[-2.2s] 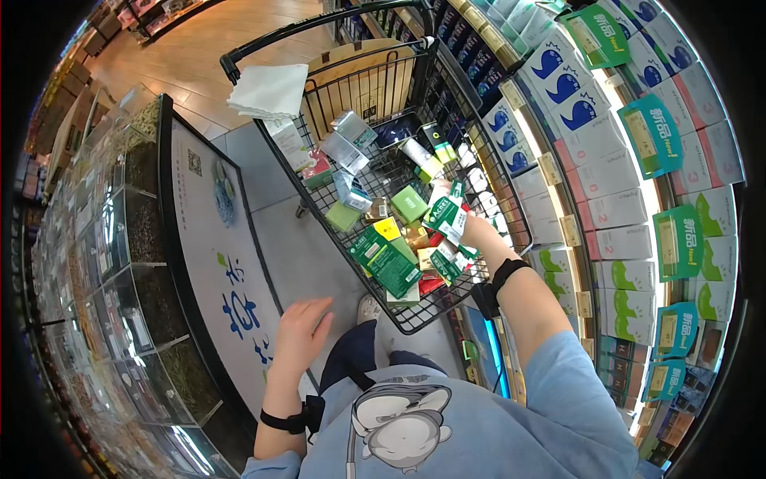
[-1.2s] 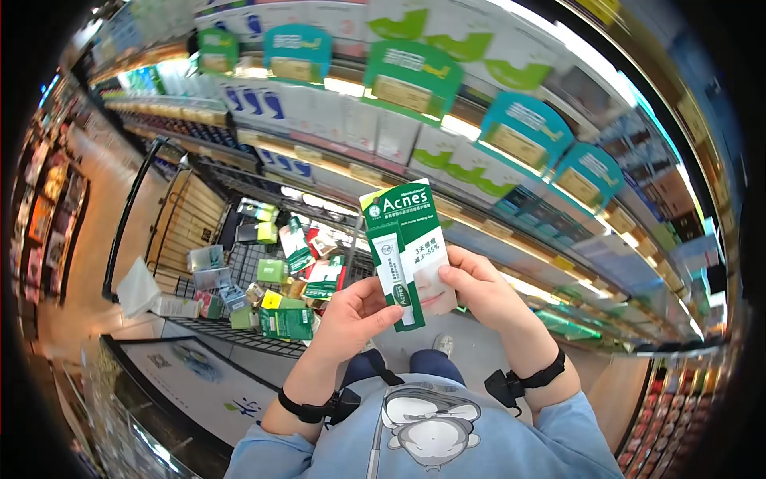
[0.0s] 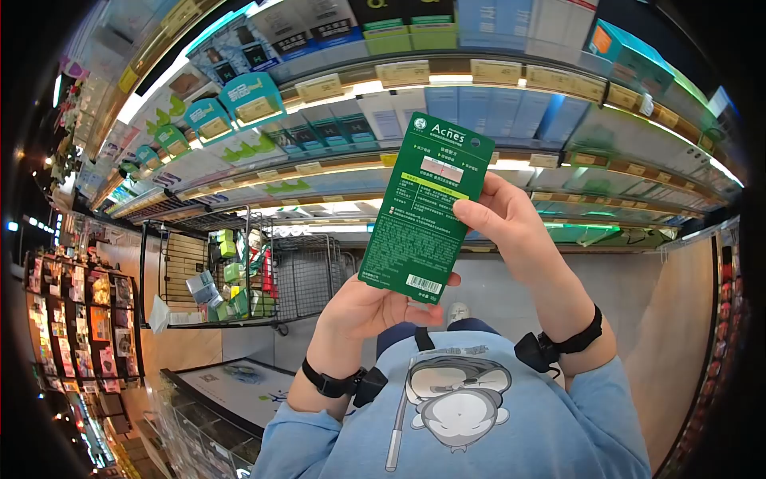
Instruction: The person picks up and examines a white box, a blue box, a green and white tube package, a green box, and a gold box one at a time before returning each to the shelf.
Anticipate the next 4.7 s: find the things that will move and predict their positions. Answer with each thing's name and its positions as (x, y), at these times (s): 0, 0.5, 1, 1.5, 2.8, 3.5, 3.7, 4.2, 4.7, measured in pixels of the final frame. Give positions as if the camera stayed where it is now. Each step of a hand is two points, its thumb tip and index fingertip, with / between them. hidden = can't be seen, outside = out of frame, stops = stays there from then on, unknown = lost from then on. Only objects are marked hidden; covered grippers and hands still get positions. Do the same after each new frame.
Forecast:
green and white Acnes tube package: (426, 208) (476, 216) (442, 251) (476, 202) (663, 142) (676, 145) (680, 147) (683, 151) (667, 175)
left hand: (394, 260)/(438, 246) (438, 271)/(478, 260) (408, 304)/(439, 281) (457, 270)/(425, 209) (662, 187)/(653, 153) (674, 184)/(667, 153) (678, 184)/(671, 155) (681, 186)/(674, 158) (666, 202)/(661, 179)
right hand: (458, 205)/(445, 179) (511, 220)/(493, 188) (470, 262)/(469, 220) (484, 258)/(488, 217) (674, 160)/(666, 145) (691, 166)/(682, 151) (691, 170)/(684, 153) (694, 172)/(687, 155) (677, 189)/(671, 170)

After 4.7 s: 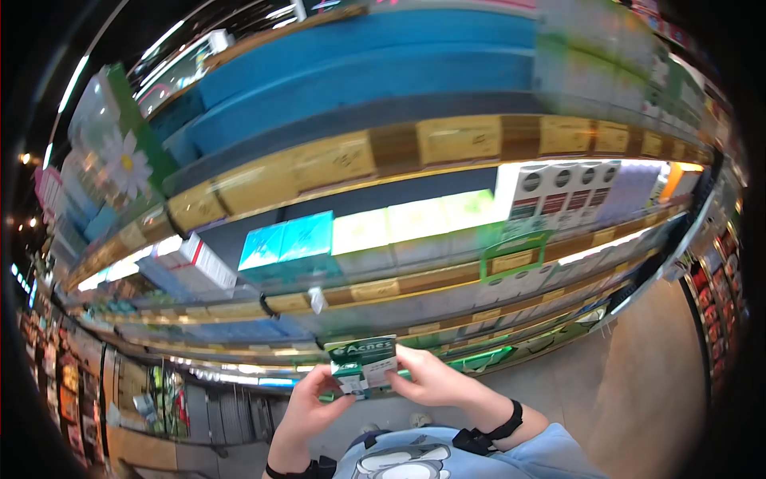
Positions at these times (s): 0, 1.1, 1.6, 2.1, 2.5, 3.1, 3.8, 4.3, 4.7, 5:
green and white Acnes tube package: (364, 365) (207, 421) (180, 424) (174, 422) (168, 410) (141, 363) (73, 203) (104, 185) stops
left hand: (355, 397)/(347, 374) (229, 447)/(227, 430) (201, 446)/(201, 429) (193, 443)/(195, 427) (188, 433)/(190, 418) (163, 392)/(161, 374) (66, 259)/(62, 237) (92, 231)/(94, 215) (89, 230)/(93, 220) (89, 231)/(93, 222)
right hand: (390, 375)/(373, 357) (247, 437)/(241, 391) (213, 439)/(209, 399) (206, 437)/(203, 399) (197, 424)/(196, 387) (170, 378)/(166, 351) (70, 234)/(70, 225) (104, 208)/(104, 195) stops

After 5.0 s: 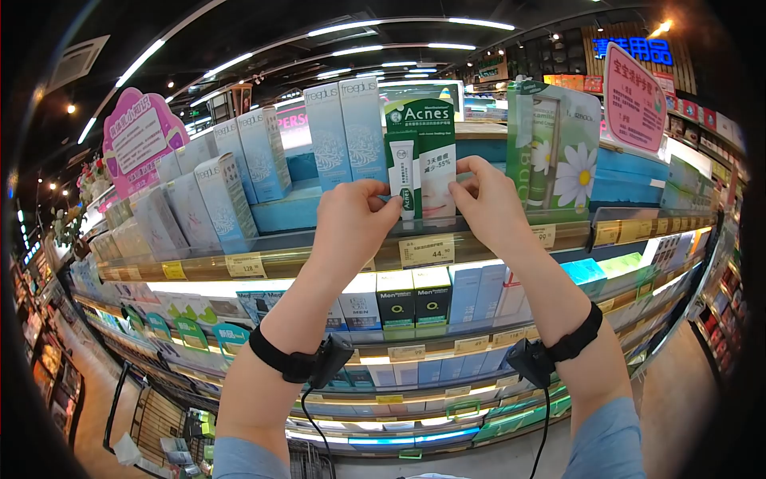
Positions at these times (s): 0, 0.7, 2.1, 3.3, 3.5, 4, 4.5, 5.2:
green and white Acnes tube package: (421, 160) (418, 161) hidden hidden hidden (404, 173) (405, 161) (400, 161)
green and white Acnes tube package: hidden hidden (219, 455) (207, 396) (241, 393) (424, 291) (457, 156) (449, 160)
left hand: (396, 202)/(388, 194) (397, 199)/(383, 193) outside (207, 421)/(216, 410) (240, 425)/(243, 406) (374, 352)/(356, 294) (403, 191)/(382, 161) (399, 198)/(382, 172)
right hand: (452, 186)/(455, 174) (457, 194)/(458, 173) (229, 464)/(227, 457) (221, 404)/(224, 403) (258, 405)/(256, 401) (443, 290)/(434, 280) (484, 170)/(481, 165) (471, 177)/(479, 157)

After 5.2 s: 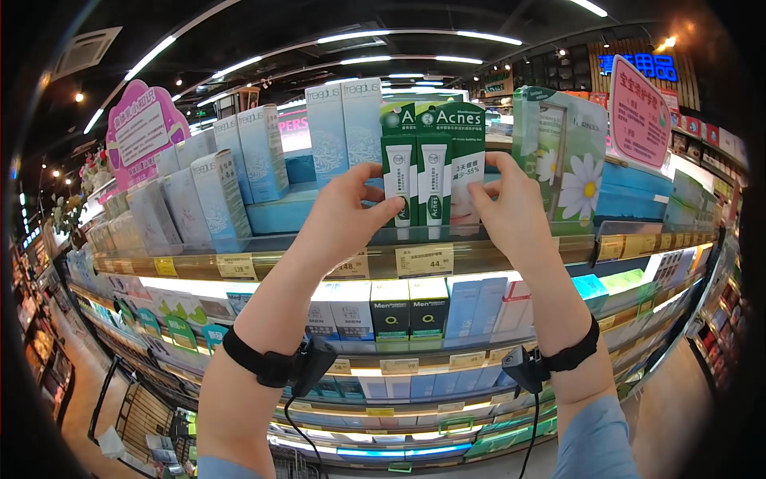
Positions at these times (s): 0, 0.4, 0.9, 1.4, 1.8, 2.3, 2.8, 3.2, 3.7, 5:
green and white Acnes tube package: (451, 166) (450, 166) (449, 169) (449, 169) (449, 169) (449, 169) (449, 169) (449, 169) (449, 169) (433, 165)
green and white Acnes tube package: outside outside outside outside outside (186, 462) (184, 421) (251, 402) (486, 261) (485, 169)
left hand: (398, 203)/(382, 176) (404, 207)/(384, 178) (282, 368)/(278, 361) outside outside outside (176, 446)/(176, 435) (243, 427)/(231, 407) (389, 325)/(368, 274) (414, 193)/(392, 166)
right hand: (474, 185)/(482, 165) (480, 186)/(492, 155) (390, 435)/(378, 435) (232, 462)/(225, 459) outside/(201, 465) (184, 469)/(189, 458) (184, 427)/(182, 428) (258, 407)/(261, 398) (504, 278)/(503, 269) (516, 187)/(527, 177)

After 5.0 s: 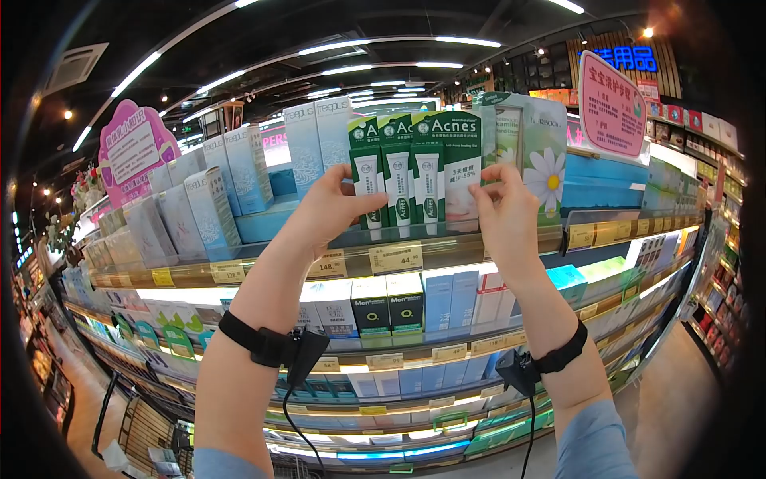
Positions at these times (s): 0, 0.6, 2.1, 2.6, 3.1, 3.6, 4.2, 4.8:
left hand: (382, 197)/(363, 175) (390, 197)/(373, 178) (389, 203)/(383, 185) (385, 202)/(375, 182) (380, 201)/(369, 180) (380, 202)/(370, 180) (375, 199)/(369, 176) (370, 194)/(360, 169)
right hand: (475, 185)/(486, 175) (476, 192)/(483, 192) (437, 204)/(447, 198) (440, 204)/(451, 200) (473, 202)/(481, 211) (467, 215)/(477, 216) (550, 154)/(544, 154) (550, 158)/(546, 156)

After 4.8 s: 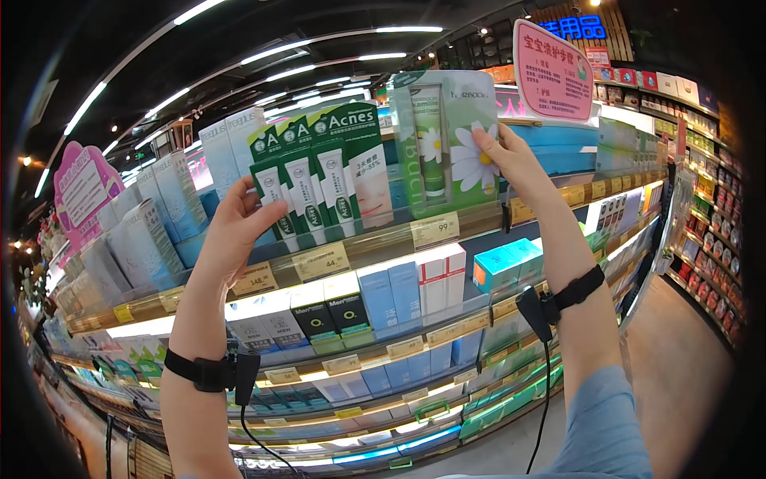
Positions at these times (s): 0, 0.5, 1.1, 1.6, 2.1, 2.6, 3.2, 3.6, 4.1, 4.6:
green and white Acnes tube package: hidden hidden outside (200, 477) (143, 474) (161, 431) (348, 233) (397, 132) (386, 141) (390, 139)
green gift box with daisy print: (445, 141) (466, 113) stops
left hand: (281, 202)/(274, 178) (262, 441)/(253, 436) outside outside outside (195, 462)/(188, 444) (259, 292)/(219, 243) (286, 210)/(259, 178) (283, 208)/(272, 185) (284, 207)/(273, 184)
right hand: (474, 131)/(475, 131) (359, 429)/(390, 422) outside outside (166, 478)/(168, 471) (192, 439)/(193, 417) (402, 237)/(403, 216) (421, 150)/(427, 140) stops

